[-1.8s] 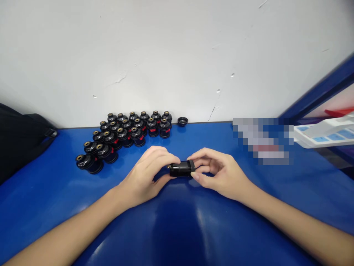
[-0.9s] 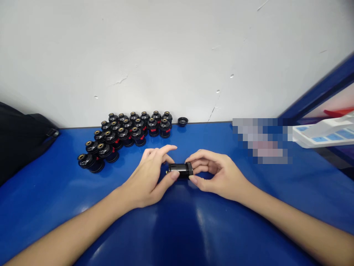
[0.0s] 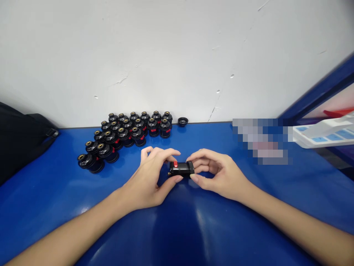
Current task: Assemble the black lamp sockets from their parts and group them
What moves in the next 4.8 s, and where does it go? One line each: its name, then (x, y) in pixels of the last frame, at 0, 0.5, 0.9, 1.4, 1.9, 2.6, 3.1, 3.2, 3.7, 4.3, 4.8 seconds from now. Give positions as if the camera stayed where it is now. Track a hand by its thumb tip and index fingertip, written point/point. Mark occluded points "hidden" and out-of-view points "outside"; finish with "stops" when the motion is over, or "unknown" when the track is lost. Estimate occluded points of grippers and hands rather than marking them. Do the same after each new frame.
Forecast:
left hand: (177, 176)/(180, 155) (173, 168)/(180, 154) (178, 175)/(181, 165) (177, 174)/(178, 156) (176, 171)/(181, 156) (173, 168)/(178, 154) (178, 177)/(179, 161) (186, 186)/(180, 155) (177, 176)/(182, 163) (177, 173)/(178, 153) (179, 171)/(180, 152)

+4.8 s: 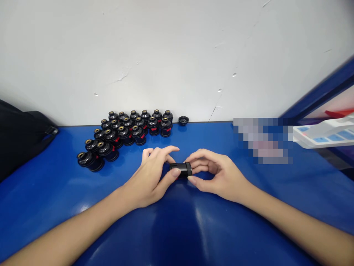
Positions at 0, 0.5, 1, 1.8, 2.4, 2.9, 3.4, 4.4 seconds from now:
black lamp socket cap: (183, 120) (183, 120) (183, 120) (183, 120) (183, 120) (183, 120) (183, 120) (176, 136)
left hand: (179, 170)/(181, 151) (179, 175)/(182, 164) (177, 170)/(177, 149) (179, 175)/(169, 175) (180, 174)/(168, 179) (176, 174)/(179, 158) (175, 151)/(180, 143) (178, 150)/(181, 147)

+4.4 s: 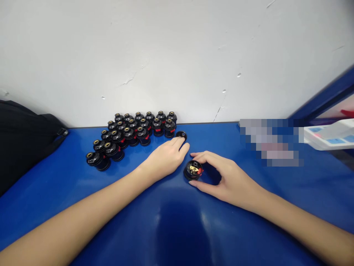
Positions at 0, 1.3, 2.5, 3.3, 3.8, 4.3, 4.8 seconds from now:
black lamp socket cap: (181, 137) (177, 168) (175, 168) (175, 168) (176, 168) (177, 167) (180, 171)
left hand: (183, 150)/(186, 148) (182, 177)/(187, 159) (181, 175)/(186, 161) (185, 180)/(184, 154) (185, 178)/(186, 161) (184, 176)/(185, 161) (179, 173)/(188, 164)
right hand: (193, 180)/(195, 170) (196, 175)/(190, 162) (194, 178)/(192, 162) (194, 179)/(193, 164) (194, 178)/(193, 163) (195, 178)/(192, 162) (194, 173)/(195, 165)

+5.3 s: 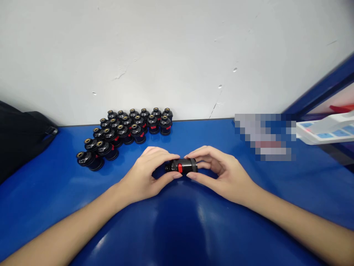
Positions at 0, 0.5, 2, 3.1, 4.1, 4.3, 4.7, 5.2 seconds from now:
black lamp socket body with red switch: (186, 166) (187, 165) (192, 155) (178, 120) (178, 120) (178, 120) (178, 131) (187, 154)
black lamp socket cap: (171, 166) (172, 164) (192, 149) (178, 113) (178, 113) (178, 113) (178, 123) (188, 148)
left hand: (180, 175)/(181, 160) (178, 172)/(179, 161) (170, 169)/(173, 151) (171, 169)/(172, 149) (176, 179)/(171, 148) stops
right hand: (188, 175)/(188, 161) (188, 173)/(189, 159) (198, 160)/(188, 153) (188, 164)/(180, 143) (185, 151)/(182, 131) (182, 137)/(180, 112) (181, 141)/(174, 120) (193, 158)/(184, 149)

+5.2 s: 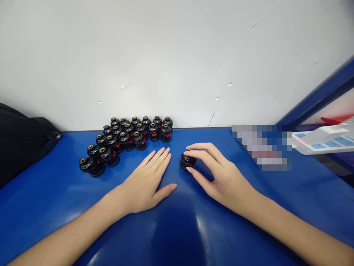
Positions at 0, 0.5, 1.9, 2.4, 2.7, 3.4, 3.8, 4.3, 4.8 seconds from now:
black lamp socket body with red switch: (188, 162) (198, 157) (186, 183) (186, 184) (186, 181) (179, 171) stops
black lamp socket cap: (188, 156) (191, 149) (176, 183) (176, 183) (174, 182) (168, 171) stops
left hand: (176, 187)/(172, 156) (176, 187)/(173, 155) (186, 191)/(184, 187) (186, 194)/(183, 189) (186, 191)/(180, 193) (176, 178)/(176, 171) stops
right hand: (193, 166)/(184, 157) (191, 161)/(191, 140) (194, 170)/(185, 165) (194, 173)/(186, 167) (193, 177)/(187, 174) (188, 182)/(186, 157) (187, 180)/(184, 161) (187, 183)/(186, 160) (185, 181)/(186, 160)

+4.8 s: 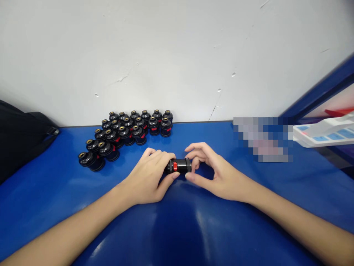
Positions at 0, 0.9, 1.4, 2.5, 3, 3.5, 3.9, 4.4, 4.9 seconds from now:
right hand: (185, 174)/(186, 154) (186, 179)/(185, 155) (186, 171)/(185, 161) (183, 173)/(187, 151) (185, 166)/(184, 159) (185, 172)/(185, 158) (184, 170)/(184, 157) (183, 173)/(183, 155) (184, 170)/(184, 154)

